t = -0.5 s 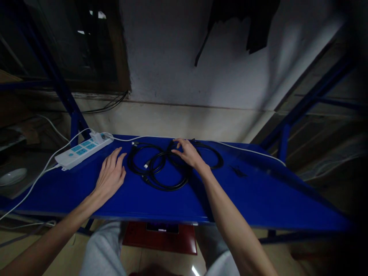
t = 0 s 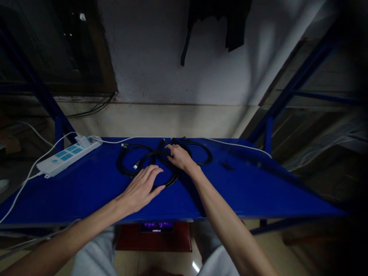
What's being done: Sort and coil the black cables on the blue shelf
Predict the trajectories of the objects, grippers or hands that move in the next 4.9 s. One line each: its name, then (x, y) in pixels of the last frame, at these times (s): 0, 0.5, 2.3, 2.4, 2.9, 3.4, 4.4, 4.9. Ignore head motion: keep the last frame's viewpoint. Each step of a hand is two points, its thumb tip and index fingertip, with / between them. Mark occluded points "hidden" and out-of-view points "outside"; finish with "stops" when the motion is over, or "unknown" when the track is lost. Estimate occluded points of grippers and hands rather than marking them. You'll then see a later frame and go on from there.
coiled black cable: (158, 169) (157, 162) (153, 162) stops
small black twist tie: hidden hidden hidden hidden (231, 152) (228, 152) (223, 152) (223, 152)
left hand: (162, 188)/(163, 175) (163, 182)/(159, 180) (162, 176)/(162, 176) stops
right hand: (168, 156)/(164, 148) (171, 147)/(167, 141) (235, 155)/(235, 155) (234, 153)/(235, 153) (233, 151)/(231, 151) unknown

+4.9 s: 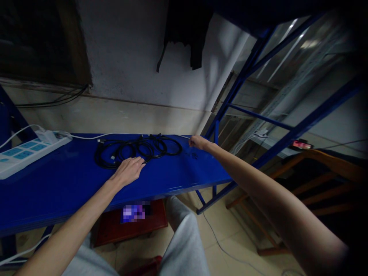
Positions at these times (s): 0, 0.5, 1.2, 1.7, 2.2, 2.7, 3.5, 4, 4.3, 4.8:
coiled black cable: (134, 154) (135, 155) (131, 155) (130, 153) (125, 152) (124, 150) (125, 153) (127, 152) (126, 149) (126, 148)
small black twist tie: (189, 144) (154, 149) (144, 157) (142, 157) (135, 155) (133, 154) (134, 156) stops
left hand: (144, 164)/(143, 166) (145, 164)/(144, 165) (143, 163)/(141, 163) (141, 161)/(140, 162) (133, 155)/(132, 158) (130, 155)/(129, 159) (135, 157)/(132, 158) (136, 159)/(134, 157) stops
right hand: (194, 147)/(191, 147) (157, 149)/(155, 151) (150, 154)/(145, 157) (145, 157)/(145, 160) (145, 158)/(134, 153) (133, 156)/(133, 150) (134, 157)/(136, 152) (134, 157)/(136, 158) (135, 154)/(136, 156) (136, 156)/(135, 153)

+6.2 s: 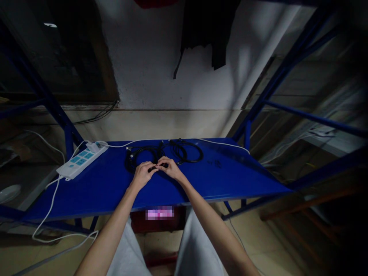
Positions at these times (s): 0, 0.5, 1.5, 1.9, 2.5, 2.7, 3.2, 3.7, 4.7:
right hand: (156, 168)/(157, 167) (156, 166)/(158, 168) (157, 166)/(155, 166) (154, 165)/(156, 166) (156, 165)/(156, 162) (155, 164)/(154, 162) (155, 164)/(155, 166) (156, 165)/(156, 166) (160, 162)/(158, 164)

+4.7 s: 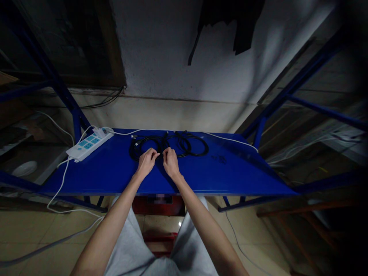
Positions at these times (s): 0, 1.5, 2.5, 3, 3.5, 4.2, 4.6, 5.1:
right hand: (165, 153)/(162, 155) (157, 159)/(158, 159) (161, 157)/(162, 152) stops

